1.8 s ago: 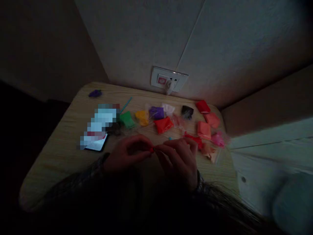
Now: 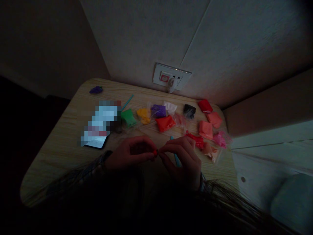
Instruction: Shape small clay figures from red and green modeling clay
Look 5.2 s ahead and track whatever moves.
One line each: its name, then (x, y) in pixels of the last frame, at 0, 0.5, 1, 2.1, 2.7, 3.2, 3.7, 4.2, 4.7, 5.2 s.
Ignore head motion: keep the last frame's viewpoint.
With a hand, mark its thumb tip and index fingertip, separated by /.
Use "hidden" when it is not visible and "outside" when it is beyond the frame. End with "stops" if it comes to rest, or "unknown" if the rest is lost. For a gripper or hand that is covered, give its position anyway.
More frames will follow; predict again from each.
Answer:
small red clay figure: (155, 153) (153, 149) (149, 142) (152, 133) (167, 132) (166, 133) (165, 132) (163, 130) (157, 129) (160, 134)
left hand: (155, 157)/(153, 152) (154, 154)/(151, 148) (149, 142)/(147, 139) (155, 137)/(152, 132) (170, 138)/(164, 131) (170, 141)/(164, 131) (169, 140)/(164, 130) (165, 135)/(162, 128) (160, 133)/(159, 128) (160, 136)/(163, 133)
right hand: (161, 152)/(161, 153) (167, 145)/(165, 147) (167, 138)/(162, 132) (162, 124)/(162, 127) (172, 124)/(170, 128) (170, 126)/(169, 129) (172, 128)/(169, 129) (177, 123)/(172, 124) (191, 114)/(175, 117) (197, 113)/(178, 117)

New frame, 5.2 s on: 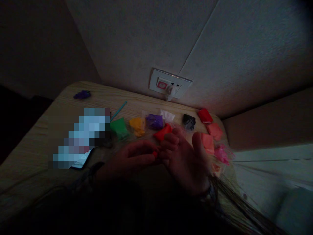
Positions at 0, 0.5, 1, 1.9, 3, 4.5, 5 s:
small red clay figure: (155, 154) (151, 149) (149, 146) (155, 155) stops
left hand: (156, 157)/(158, 152) (152, 151)/(155, 150) (148, 149)/(151, 145) (158, 161)/(158, 152) (159, 163)/(157, 155) (154, 156)/(154, 152) (159, 157)/(154, 155)
right hand: (200, 131)/(178, 134) (196, 142)/(177, 135) (150, 150)/(147, 146) (163, 152)/(163, 154) (163, 158)/(160, 155) (164, 154)/(162, 153) (158, 154)/(158, 153)

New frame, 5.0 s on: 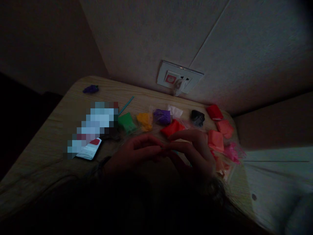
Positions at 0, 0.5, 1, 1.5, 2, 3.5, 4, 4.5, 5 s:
left hand: (167, 151)/(162, 150) (167, 153)/(161, 152) (166, 154)/(162, 152) (167, 158)/(163, 151) (167, 155)/(162, 153) (168, 161)/(161, 154) (165, 158)/(161, 153) (166, 160)/(162, 155) (163, 154)/(163, 150)
right hand: (166, 149)/(166, 148) (166, 150)/(166, 149) (169, 149)/(166, 148) (172, 151)/(167, 150) (171, 151)/(167, 150) (174, 152)/(165, 155) (171, 154)/(169, 153) (170, 151)/(167, 155) (188, 143)/(180, 140)

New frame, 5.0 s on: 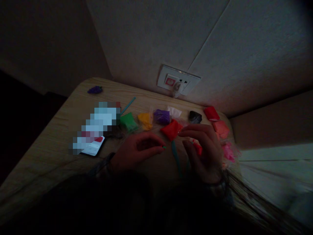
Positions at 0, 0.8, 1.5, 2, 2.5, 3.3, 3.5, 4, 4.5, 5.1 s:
small red clay figure: (162, 148) (153, 151) (154, 156) stops
bag of green clay: (129, 121) (129, 121) (129, 121) (133, 126) (135, 124) (139, 189) (142, 195) (146, 196) (152, 212) hidden
teal plastic clay knife: (177, 158) (177, 158) (177, 158) (172, 155) (191, 152) hidden hidden hidden hidden hidden
left hand: (163, 150)/(163, 147) (154, 152)/(156, 152) (129, 146)/(139, 139) (124, 130)/(140, 123) (131, 132)/(143, 113) (162, 217)/(159, 185) (164, 233)/(177, 197) outside/(172, 172) outside/(185, 184) unknown
right hand: (186, 140)/(179, 137) (198, 145)/(190, 142) (180, 155)/(179, 154) (180, 158)/(179, 159) (197, 156)/(193, 160) unknown

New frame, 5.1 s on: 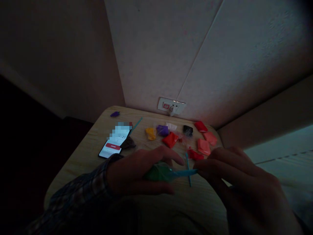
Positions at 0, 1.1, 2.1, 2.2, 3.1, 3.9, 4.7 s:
bag of green clay: (159, 172) (161, 182) (159, 179) (157, 177) (142, 141) (139, 130) hidden
teal plastic clay knife: (187, 173) (184, 186) (188, 183) (190, 179) (198, 153) (176, 152) (171, 151)
small piece of green clay: hidden hidden (176, 182) (178, 178) (193, 143) (166, 145) (157, 138)
left hand: (175, 196)/(182, 163) (181, 214)/(187, 177) (173, 210)/(182, 170) (172, 207)/(181, 168) (146, 143)/(150, 137) (169, 160)/(169, 142) (158, 137)/(158, 137)
right hand: (207, 171)/(202, 183) (192, 177)/(196, 199) (191, 176)/(197, 196) (195, 173)/(198, 193) (200, 155)/(199, 165) (182, 154)/(180, 164) (178, 153)/(176, 156)

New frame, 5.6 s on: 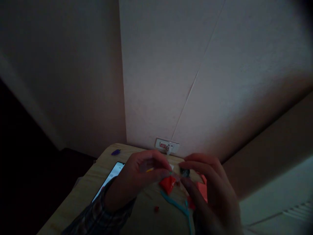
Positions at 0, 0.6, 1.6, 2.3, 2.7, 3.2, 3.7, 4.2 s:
small piece of green clay: (172, 173) (171, 186) (172, 189) (174, 190) (174, 190) (177, 187) (182, 193) (177, 190)
left hand: (170, 173)/(168, 174) (178, 195)/(168, 173) (174, 193)/(171, 175) (175, 189)/(172, 178) (178, 193)/(172, 177) (179, 193)/(173, 177) (180, 194)/(174, 175) (179, 191)/(177, 178)
right hand: (184, 178)/(180, 169) (177, 187)/(171, 183) (176, 190)/(172, 190) (173, 191)/(170, 187) (178, 190)/(176, 190) (179, 189)/(177, 185) (181, 193)/(177, 193) (182, 193)/(179, 194)

